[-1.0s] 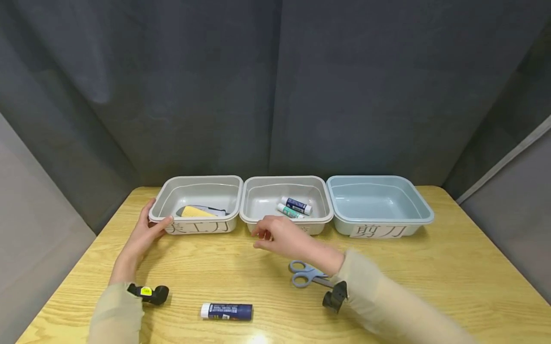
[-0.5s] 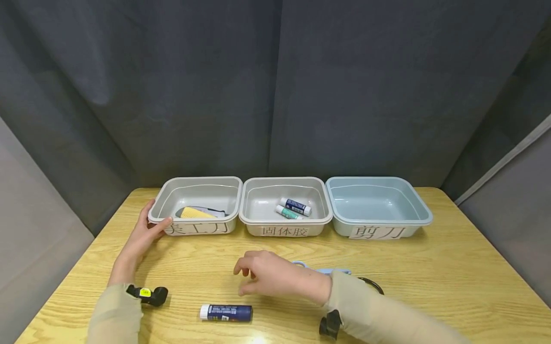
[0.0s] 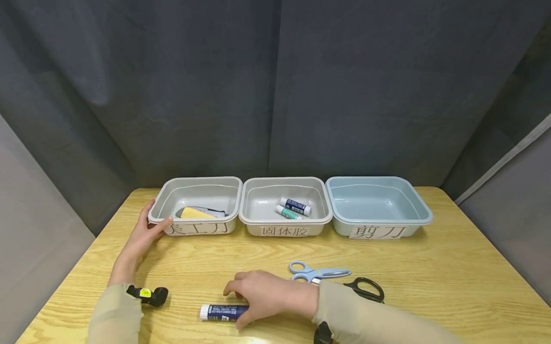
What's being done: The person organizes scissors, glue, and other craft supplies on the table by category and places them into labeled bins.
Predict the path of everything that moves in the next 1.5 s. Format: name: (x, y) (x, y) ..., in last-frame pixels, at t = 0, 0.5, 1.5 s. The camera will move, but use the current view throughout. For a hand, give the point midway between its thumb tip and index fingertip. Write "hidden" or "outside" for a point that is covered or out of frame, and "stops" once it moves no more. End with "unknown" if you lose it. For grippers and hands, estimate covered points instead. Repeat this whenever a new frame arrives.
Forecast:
large dark blue glue stick with white cap: (226, 312) (227, 313) (254, 247)
right hand: (240, 307) (243, 309) (264, 248)

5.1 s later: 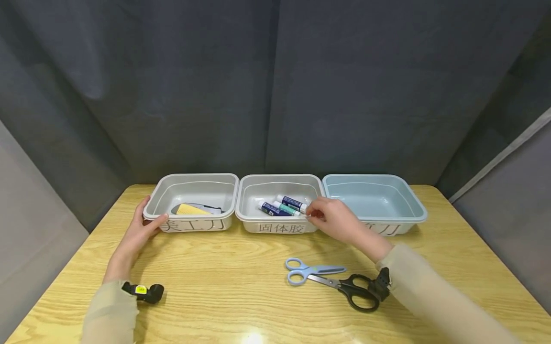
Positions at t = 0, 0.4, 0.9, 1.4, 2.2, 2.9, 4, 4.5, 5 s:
small light blue scissors: (309, 271) (309, 271) (309, 271) (309, 272) (315, 257) (339, 222) (355, 199) (352, 203) (352, 209)

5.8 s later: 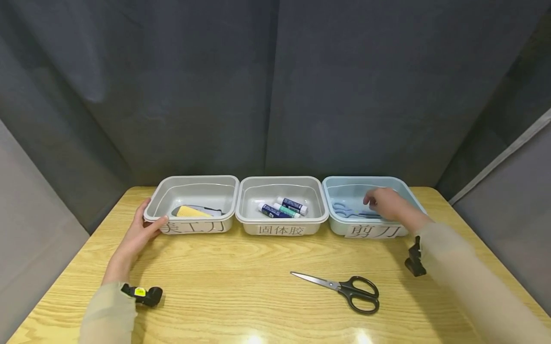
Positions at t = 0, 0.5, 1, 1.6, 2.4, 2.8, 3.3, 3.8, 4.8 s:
black-handled scissors: (341, 287) (341, 287) (341, 287) (341, 287) (341, 286) (350, 268) (367, 230) (373, 200) (367, 206)
right hand: (373, 204) (373, 212) (362, 227) (338, 276) (336, 281) (349, 266) (370, 231) (376, 203) (370, 204)

